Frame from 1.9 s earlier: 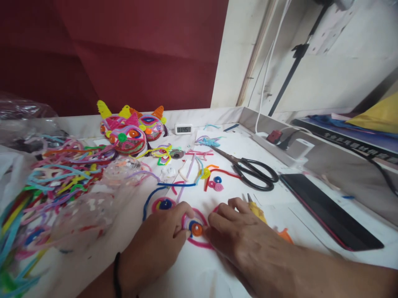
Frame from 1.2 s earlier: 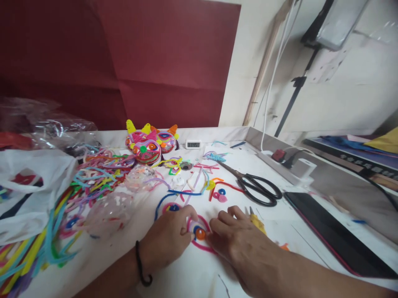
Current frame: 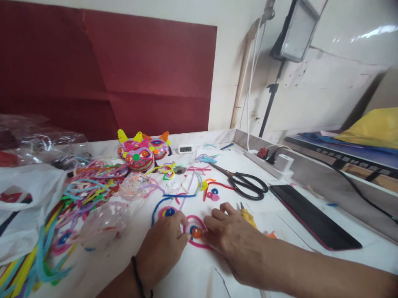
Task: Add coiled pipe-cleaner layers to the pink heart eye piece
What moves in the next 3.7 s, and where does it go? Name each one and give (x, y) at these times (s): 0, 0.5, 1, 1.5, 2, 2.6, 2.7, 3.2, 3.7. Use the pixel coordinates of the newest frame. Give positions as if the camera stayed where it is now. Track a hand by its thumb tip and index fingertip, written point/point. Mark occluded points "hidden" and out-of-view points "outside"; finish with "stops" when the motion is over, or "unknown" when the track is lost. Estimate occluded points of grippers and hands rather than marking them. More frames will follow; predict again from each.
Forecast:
right hand: (220, 259)/(212, 251) (221, 257)/(213, 247) (221, 257)/(213, 247) (221, 257)/(213, 247) (220, 257)/(214, 248) (220, 255)/(213, 245) (220, 256)/(214, 247) (221, 257)/(209, 242) (223, 260)/(211, 243)

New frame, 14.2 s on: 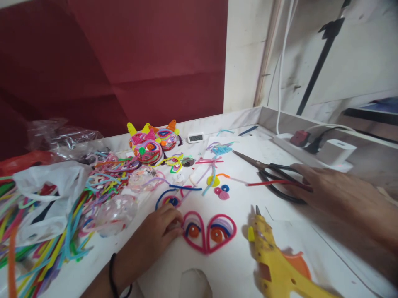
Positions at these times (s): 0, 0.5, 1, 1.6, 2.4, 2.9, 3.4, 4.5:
yellow hot glue gun: (278, 265) (278, 265) (278, 265) (278, 265) hidden hidden (232, 288) hidden
red pipe cleaner: hidden (274, 181) (281, 182) (289, 184) stops

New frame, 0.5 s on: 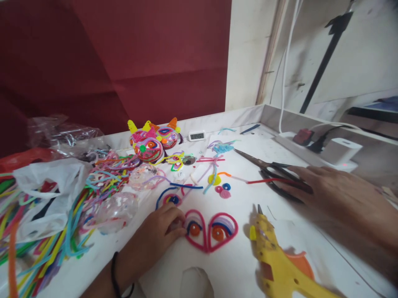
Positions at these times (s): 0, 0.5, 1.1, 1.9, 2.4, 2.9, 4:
yellow hot glue gun: (279, 263) (279, 263) (279, 263) hidden hidden (233, 287) hidden
red pipe cleaner: (277, 180) (283, 181) (291, 183) stops

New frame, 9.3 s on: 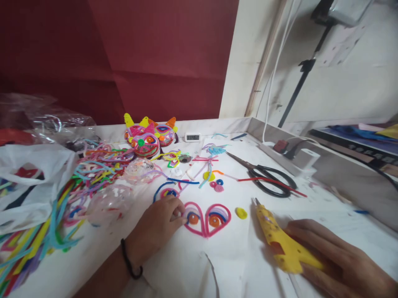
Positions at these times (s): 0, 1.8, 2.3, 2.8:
yellow hot glue gun: (280, 243) (271, 233) stops
red pipe cleaner: (273, 181) (273, 181) (273, 181) (224, 176)

